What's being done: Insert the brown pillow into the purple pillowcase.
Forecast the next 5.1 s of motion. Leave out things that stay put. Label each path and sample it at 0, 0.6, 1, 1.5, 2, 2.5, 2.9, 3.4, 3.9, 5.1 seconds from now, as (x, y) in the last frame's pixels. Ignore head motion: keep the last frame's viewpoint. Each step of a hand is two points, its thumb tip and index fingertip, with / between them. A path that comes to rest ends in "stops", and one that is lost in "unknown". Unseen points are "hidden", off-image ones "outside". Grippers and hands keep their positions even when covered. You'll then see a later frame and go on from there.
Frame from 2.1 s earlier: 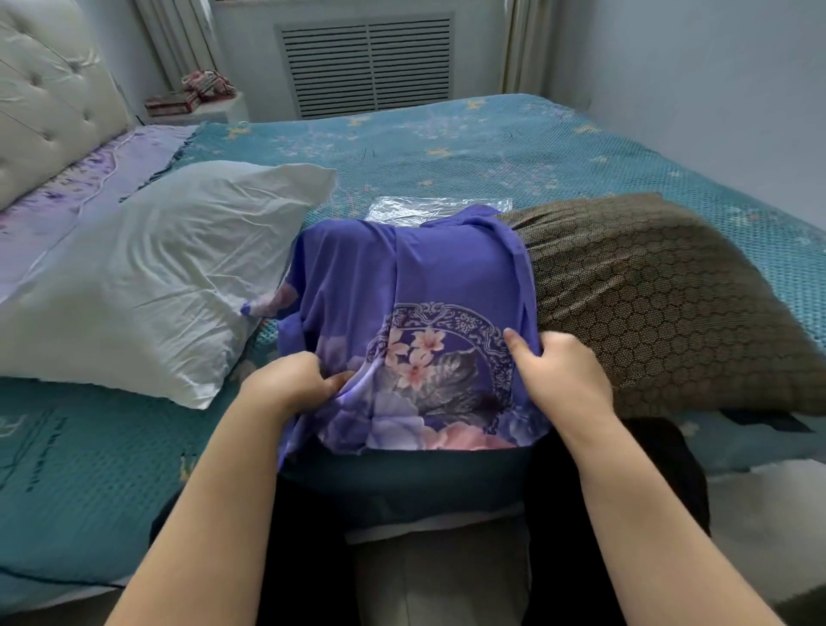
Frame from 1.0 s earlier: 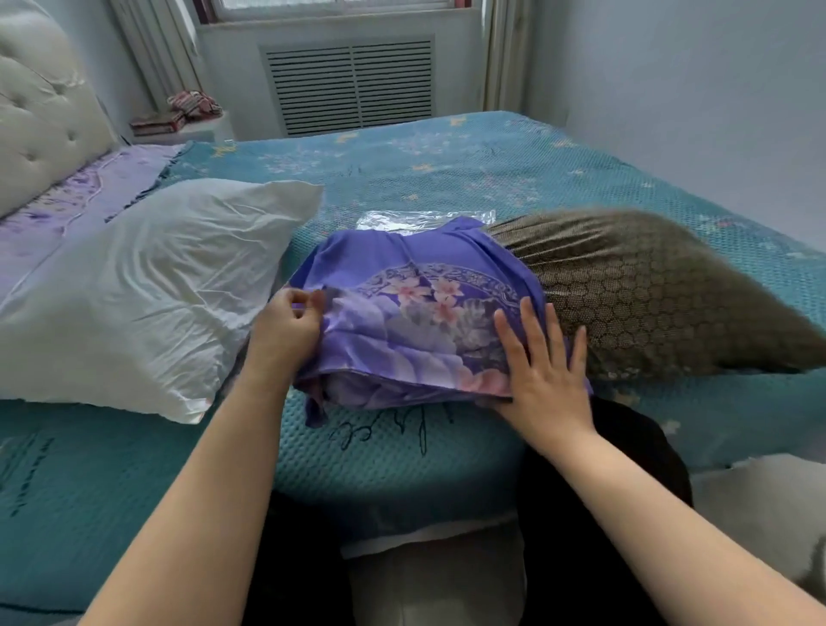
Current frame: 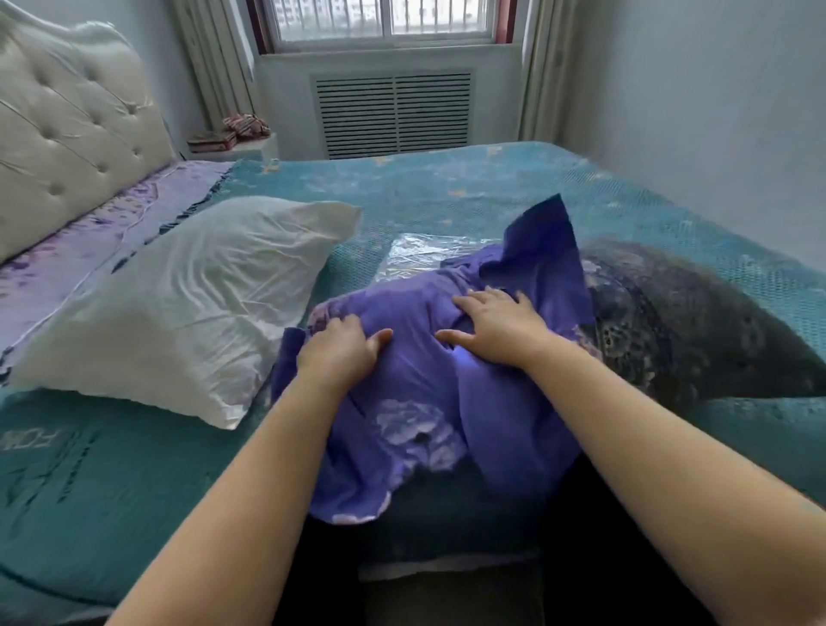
purple floral pillowcase: (439, 361) (441, 374) (453, 375) (448, 386) (458, 357) (442, 347) (441, 347) (453, 340) (455, 350) (453, 369)
brown patterned pillow: (658, 329) (636, 325) (654, 329) (657, 331) (593, 206) (425, 248) (421, 245) (404, 241) (408, 241) (422, 248)
left hand: (385, 325)/(351, 323) (330, 290)/(331, 308) (397, 303)/(399, 286) (382, 318)/(361, 328) (315, 305)/(322, 335) (362, 374)/(345, 383) (344, 395)/(330, 405) (396, 327)/(388, 347) (408, 334)/(399, 355) (411, 393)/(435, 391)
right hand: (436, 334)/(452, 299) (375, 335)/(388, 303) (426, 362)/(426, 358) (512, 354)/(546, 349) (497, 224)/(496, 232) (419, 364)/(419, 317) (423, 357)/(435, 353) (466, 295)/(474, 294) (398, 407)/(416, 382) (471, 355)/(482, 369)

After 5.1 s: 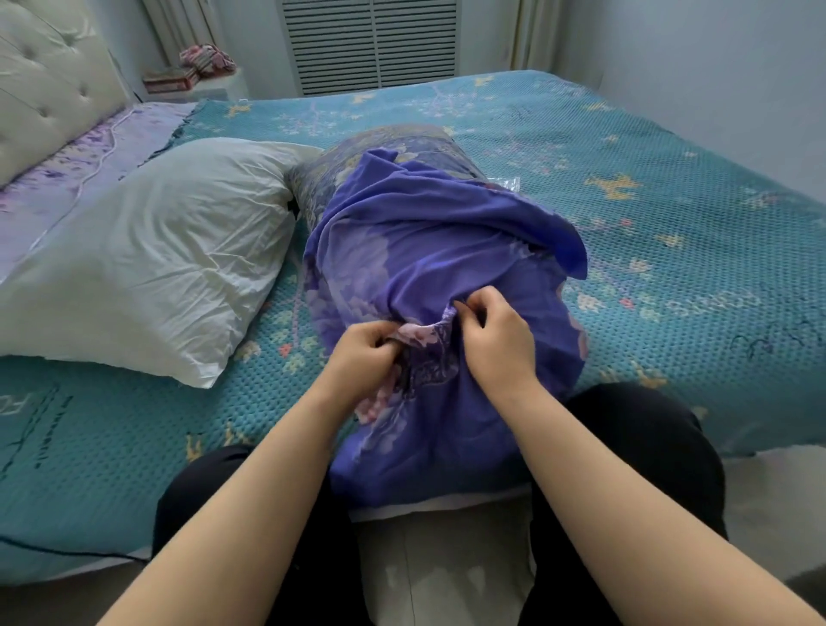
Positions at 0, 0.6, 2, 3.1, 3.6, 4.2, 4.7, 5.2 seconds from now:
purple floral pillowcase: (439, 316) (444, 311) (425, 308) (434, 326) (446, 330) (449, 341) (441, 338) (436, 332)
brown patterned pillow: (400, 181) (409, 178) (418, 176) (406, 194) (409, 187) (411, 188) (406, 192) (413, 190)
left hand: (395, 343)/(420, 339) (372, 301)/(369, 323) (316, 302)/(325, 320) (314, 368)/(316, 376) (356, 321)/(369, 329) (357, 324)/(358, 349) (353, 356)/(349, 368) (343, 348)/(325, 362)
right hand: (458, 300)/(470, 314) (516, 338)/(556, 339) (514, 342)/(512, 330) (331, 379)/(335, 337) (375, 332)/(391, 291) (386, 306)/(417, 315) (497, 311)/(494, 320) (518, 341)/(536, 333)

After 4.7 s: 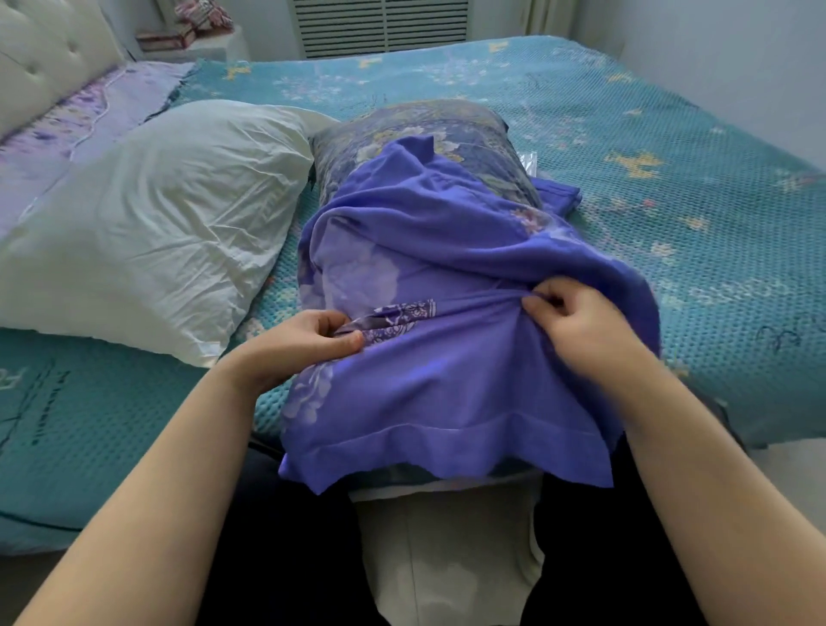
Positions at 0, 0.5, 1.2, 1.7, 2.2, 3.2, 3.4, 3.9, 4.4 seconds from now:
purple floral pillowcase: (458, 323) (451, 316) (497, 236) (480, 293) (495, 291) (483, 290) (473, 279) (474, 290) (467, 295)
brown patterned pillow: (426, 161) (431, 161) (505, 29) (474, 139) (488, 142) (487, 142) (475, 139) (475, 142) (467, 145)
left hand: (364, 340)/(358, 351) (351, 330)/(333, 344) (402, 253)/(449, 263) (398, 287)/(393, 265) (430, 287)/(423, 288) (392, 294)/(364, 307) (394, 269)/(401, 282) (411, 272)/(398, 308) (385, 286)/(382, 310)
right hand: (520, 295)/(516, 305) (538, 328)/(555, 319) (415, 189)/(415, 190) (505, 291)/(518, 264) (574, 339)/(583, 338) (560, 283)/(593, 296) (555, 256)/(568, 272) (537, 254)/(566, 282) (542, 268)/(573, 278)

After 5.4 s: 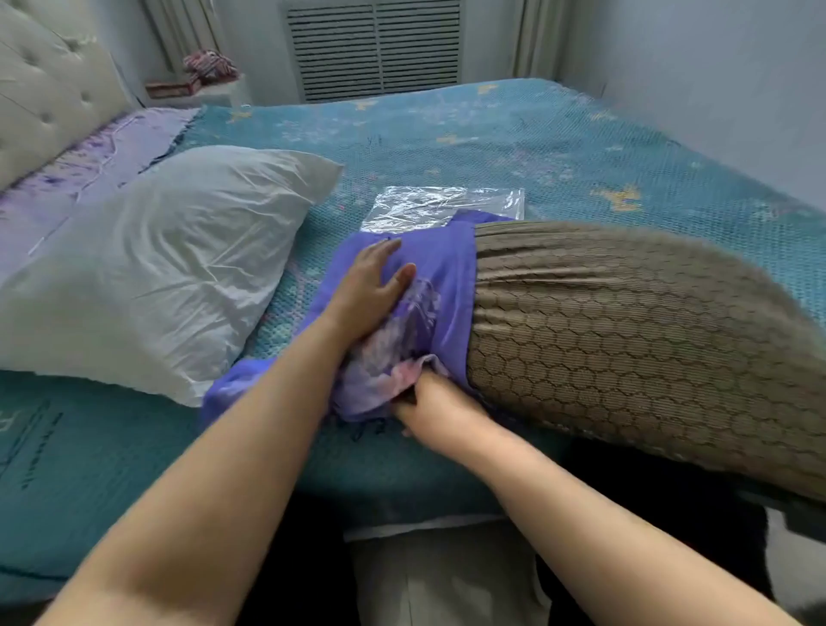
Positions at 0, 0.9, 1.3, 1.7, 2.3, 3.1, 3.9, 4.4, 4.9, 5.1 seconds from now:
purple floral pillowcase: (400, 310) (392, 327) (395, 307) (432, 326) (426, 327) (448, 346) (431, 396) (422, 373) (445, 343) (444, 343)
brown patterned pillow: (619, 336) (620, 337) (635, 330) (676, 332) (683, 347) (674, 314) (697, 309) (684, 308) (735, 362) (745, 367)
left hand: (411, 271)/(399, 243) (327, 364)/(327, 384) (283, 302)/(292, 311) (279, 294)/(286, 313) (282, 322)/(282, 332) (408, 274)/(392, 288) (344, 251)/(338, 268) (261, 217)/(276, 242) (255, 239)/(263, 245) (246, 227)/(251, 247)
right hand: (384, 399)/(388, 385) (446, 402)/(457, 408) (486, 396)/(480, 399) (608, 405)/(609, 413) (545, 252)/(545, 243) (460, 239)/(491, 214) (425, 188)/(475, 209) (459, 186)/(476, 194) (630, 147)/(651, 159) (635, 136)/(648, 153)

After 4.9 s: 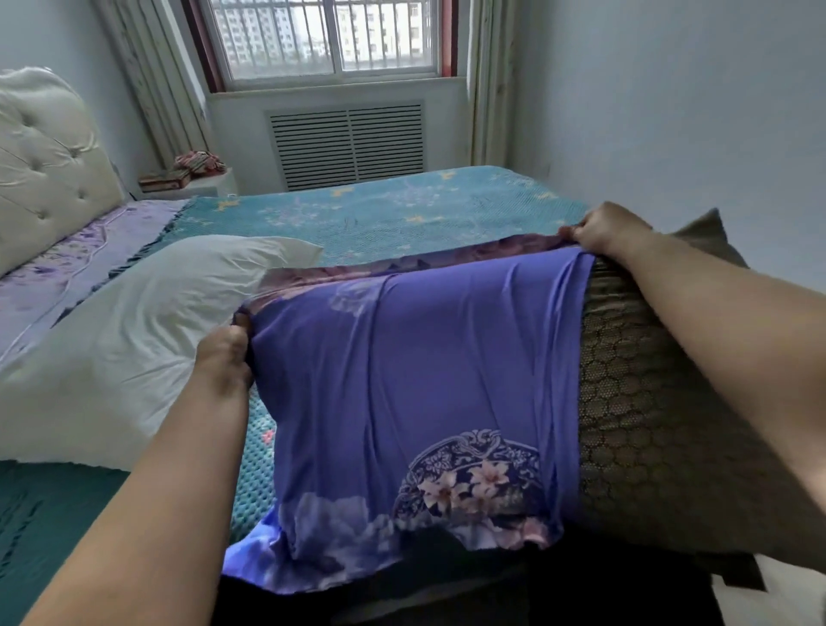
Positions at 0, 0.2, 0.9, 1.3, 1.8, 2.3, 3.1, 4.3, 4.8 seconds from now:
purple floral pillowcase: (419, 400) (419, 401) (404, 413) (402, 415) (432, 409) (411, 410) (423, 404) (420, 349) (420, 351)
brown patterned pillow: (658, 400) (666, 403) (639, 409) (622, 398) (645, 392) (646, 384) (640, 378) (614, 354) (612, 354)
left hand: (247, 318)/(254, 322) (240, 308)/(243, 324) (231, 336)/(227, 338) (331, 315)/(308, 301) (438, 351)/(406, 333) (494, 365)/(475, 387) (441, 426)/(452, 419) (400, 399)/(395, 403) (382, 407)/(377, 412)
right hand: (554, 231)/(572, 239) (555, 224)/(568, 235) (579, 259)/(567, 236) (508, 302)/(539, 275) (607, 327)/(617, 319) (543, 357)/(555, 375) (579, 402)/(593, 425) (501, 399)/(494, 392) (525, 408)/(521, 416)

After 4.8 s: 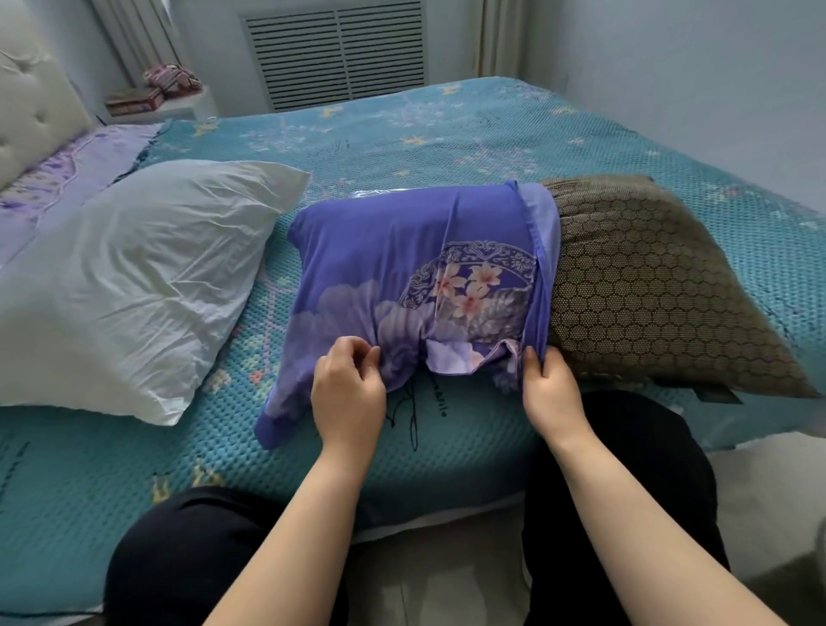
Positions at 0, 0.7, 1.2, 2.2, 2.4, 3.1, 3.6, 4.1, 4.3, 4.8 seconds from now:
purple floral pillowcase: (413, 287) (414, 286) (415, 288) (457, 286) (452, 281) (468, 289) (459, 294) (433, 359) (410, 351) (415, 356)
brown patterned pillow: (632, 287) (630, 284) (632, 285) (681, 269) (701, 259) (729, 287) outside (700, 308) (689, 305) (685, 312)
left hand: (371, 348)/(365, 354) (382, 332)/(373, 342) (325, 343)/(321, 359) unknown
right hand: (528, 348)/(523, 356) (509, 346)/(504, 347) (517, 352)/(512, 357) (657, 337)/(672, 356) (607, 302)/(656, 301) (529, 341)/(552, 280) (530, 51)/(541, 71) (450, 274)/(472, 242) (467, 291)/(466, 259) (467, 283)/(474, 255)

